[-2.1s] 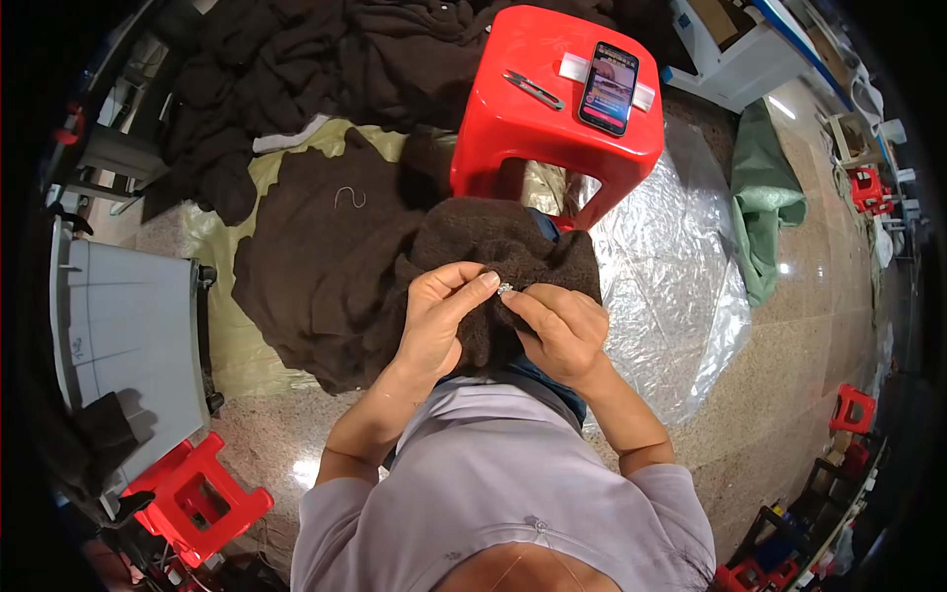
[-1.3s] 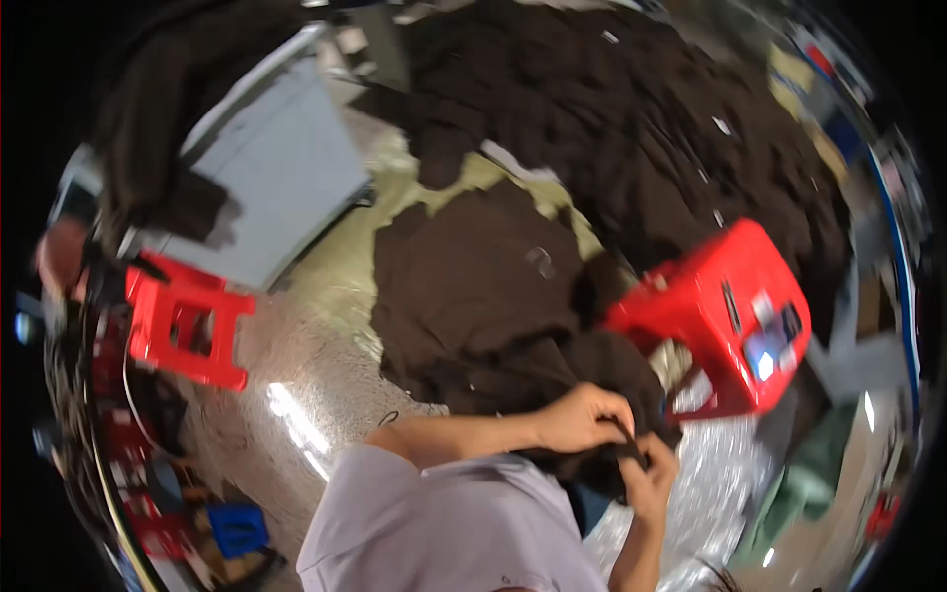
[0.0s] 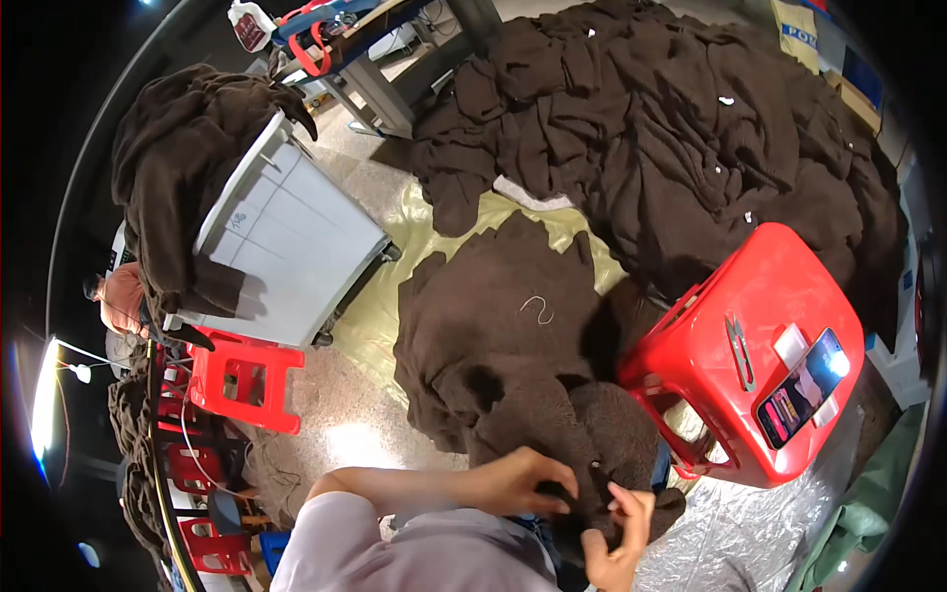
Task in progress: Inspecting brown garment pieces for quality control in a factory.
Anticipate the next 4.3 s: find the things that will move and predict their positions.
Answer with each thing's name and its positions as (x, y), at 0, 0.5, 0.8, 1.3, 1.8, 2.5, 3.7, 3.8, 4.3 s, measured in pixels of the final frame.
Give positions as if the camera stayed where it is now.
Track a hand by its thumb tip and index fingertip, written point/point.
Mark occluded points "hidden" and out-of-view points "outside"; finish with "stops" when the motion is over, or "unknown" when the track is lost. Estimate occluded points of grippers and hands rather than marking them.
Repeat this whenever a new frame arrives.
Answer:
brown knit cardigan: (574, 451) (573, 444) (573, 431) (566, 435) (547, 469) (535, 517) (559, 508) (558, 508) (562, 501)
left hand: (562, 511)/(569, 499) (579, 507)/(583, 499) (584, 494)/(588, 489) (579, 490)/(594, 480) (522, 503)/(529, 505) (552, 546)/(555, 551) (535, 527)/(531, 525) (531, 531)/(530, 522) (532, 522)/(532, 515)
right hand: (588, 532)/(612, 493) (587, 507)/(593, 503) (591, 501)/(595, 498) (581, 502)/(587, 500) (623, 556)/(627, 546) (558, 576)/(547, 578) (535, 548)/(538, 545) (537, 551)/(541, 548) (543, 543)/(548, 542)

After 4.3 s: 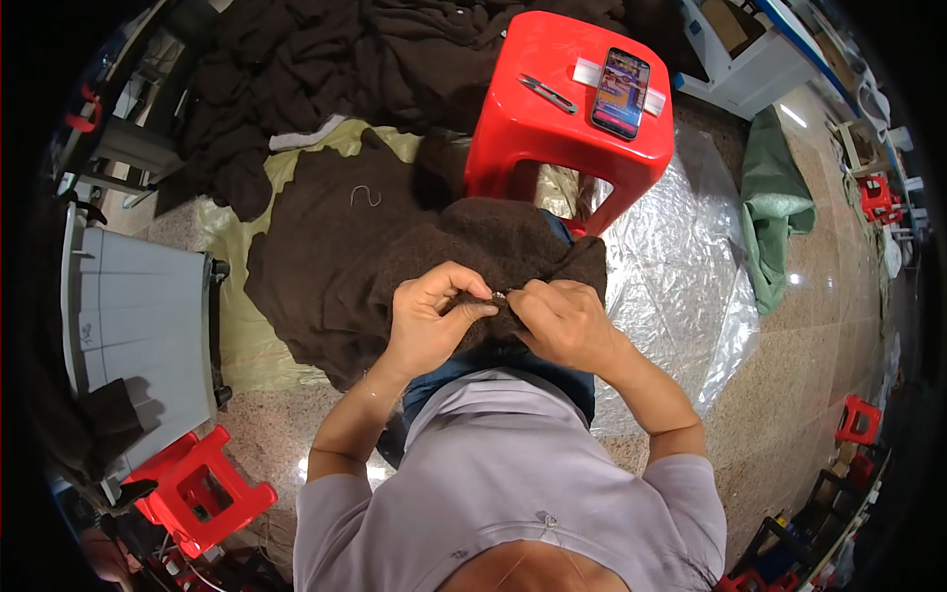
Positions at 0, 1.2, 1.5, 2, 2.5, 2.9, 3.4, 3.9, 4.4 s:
brown knit cardigan: (496, 266) (514, 265) (529, 261) (498, 260) (488, 262) (488, 259) (491, 275) (500, 280) (509, 328)
left hand: (490, 308)/(483, 295) (486, 309)/(486, 300) (496, 303)/(492, 294) (492, 280)/(493, 282) (487, 288)/(496, 290) (501, 295)/(505, 294) (428, 272)/(433, 271) (432, 244)/(443, 244) (387, 359)/(392, 316)
right hand: (518, 324)/(518, 306) (519, 329)/(512, 304) (510, 315)/(521, 296) (515, 309)/(522, 287) (531, 321)/(523, 299) (516, 308)/(523, 292) (609, 276)/(603, 272) (489, 348)/(515, 317) (727, 361)/(723, 336)

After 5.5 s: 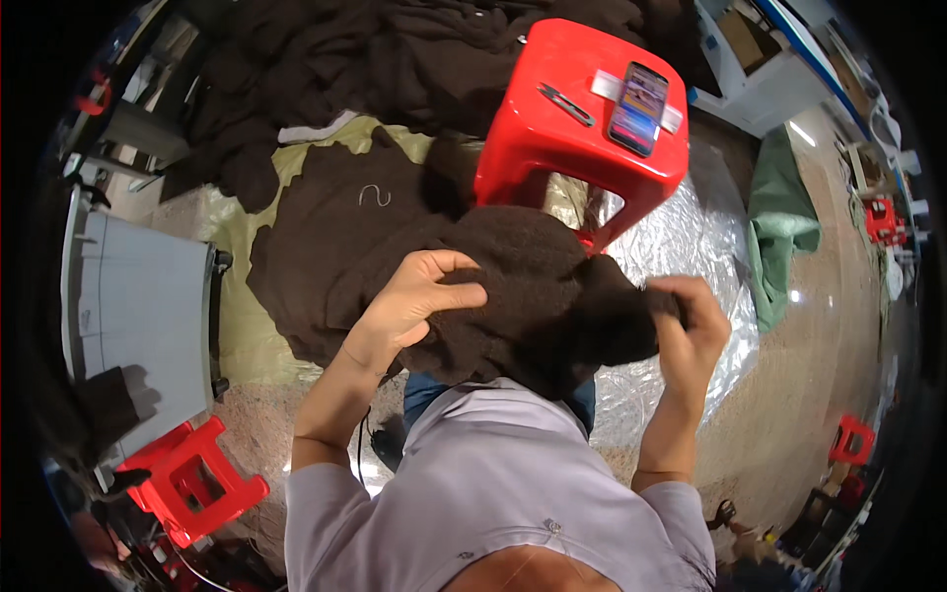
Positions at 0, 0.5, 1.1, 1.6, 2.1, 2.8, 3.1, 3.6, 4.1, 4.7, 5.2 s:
brown knit cardigan: (521, 299) (439, 367) (440, 356) (462, 341) (495, 297) (495, 297) (498, 286) (481, 298) (450, 351) hidden hidden
left hand: (481, 280)/(487, 276) (410, 316)/(411, 299) (412, 310)/(412, 293) (427, 287)/(430, 275) (483, 304)/(492, 301) (479, 318)/(477, 311) (477, 302)/(483, 289) (467, 417)/(490, 373) (383, 406)/(417, 368) outside (327, 325)/(326, 335)
right hand: (649, 311)/(645, 290) (446, 309)/(424, 304) (445, 330)/(428, 323) (473, 334)/(452, 328) (519, 344)/(510, 337) (511, 340)/(502, 321) (505, 318)/(509, 300) (545, 336)/(531, 273) (506, 356)/(477, 277) (528, 321)/(523, 277) (527, 335)/(522, 316)

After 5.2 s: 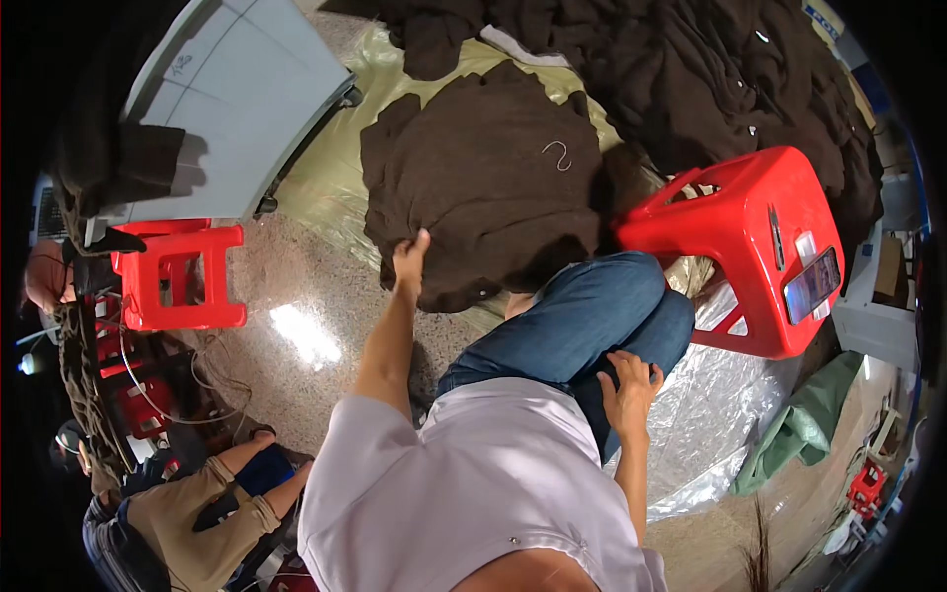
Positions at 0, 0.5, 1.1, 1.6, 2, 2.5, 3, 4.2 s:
brown knit cardigan: (485, 189) (476, 196) (436, 289) (613, 377) (638, 372) (634, 359) (697, 421) (672, 358)
left hand: (423, 227)/(411, 233) (438, 224)/(423, 223) (399, 273)/(369, 262) (649, 350)/(659, 316) (587, 307)/(597, 284) (576, 296)/(573, 290) (662, 324)/(666, 316) (615, 347)/(622, 344)
right hand: (605, 376)/(613, 358) (591, 369)/(597, 360) (556, 332)/(553, 295) (729, 396)/(722, 375) (683, 394)/(680, 388) (665, 402)/(662, 403) (750, 471)/(753, 464) (827, 278)/(842, 268)

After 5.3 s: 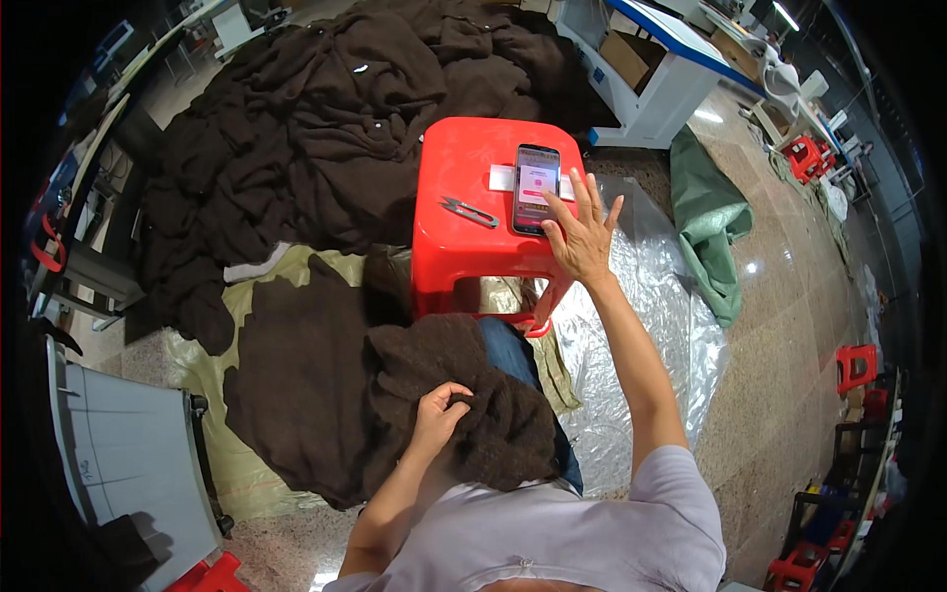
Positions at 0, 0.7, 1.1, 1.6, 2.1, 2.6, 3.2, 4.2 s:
left hand: (467, 406)/(471, 397) (460, 396)/(459, 387) (459, 397)/(457, 387) (444, 394)/(449, 386) (447, 395)/(446, 384) (443, 406)/(447, 406) (444, 415)/(445, 410) (456, 420)/(460, 394)
right hand: (547, 220)/(548, 195) (482, 459)/(493, 404) (489, 489)/(496, 434) (507, 495)/(494, 479) (508, 456)/(500, 444) (469, 425)/(463, 421) (475, 430)/(463, 424) (495, 415)/(486, 402)

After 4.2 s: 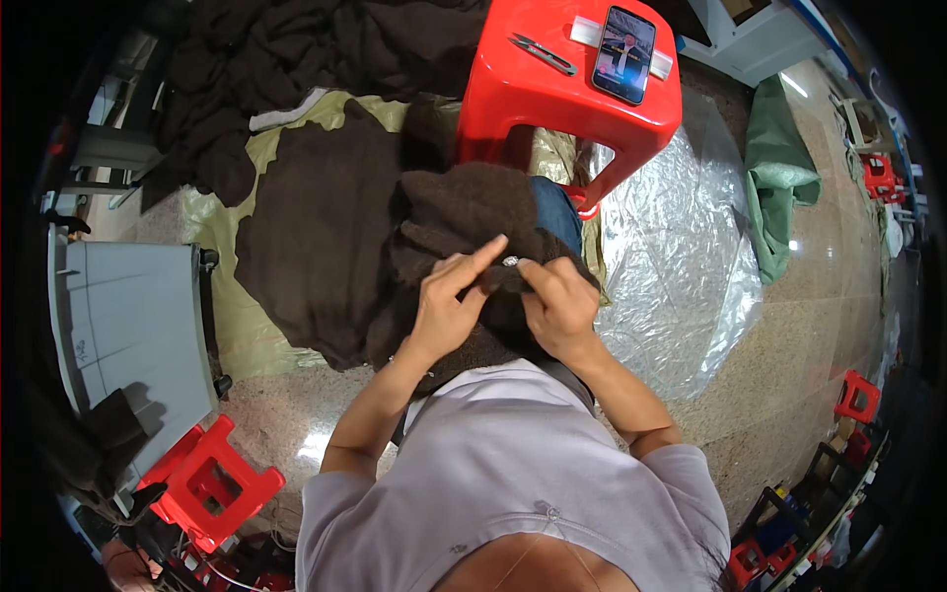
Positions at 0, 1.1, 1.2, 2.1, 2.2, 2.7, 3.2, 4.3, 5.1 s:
brown knit cardigan: (481, 263) (485, 268) (485, 267) (494, 280) (493, 281) (486, 270) (489, 268) (484, 270) (482, 273)
left hand: (484, 280)/(497, 249) (478, 269)/(490, 252) (466, 265)/(476, 249) (427, 239)/(441, 239) (440, 246)/(452, 246) (489, 249)/(496, 244) (514, 268)/(515, 270) (503, 297)/(505, 286) (458, 269)/(471, 255)
right hand: (533, 281)/(527, 261) (498, 285)/(505, 278) (511, 286)/(516, 265) (591, 298)/(597, 280) (604, 295)/(606, 276) (536, 321)/(522, 296) (533, 302)/(530, 289) (534, 305)/(522, 290) (582, 278)/(572, 249)

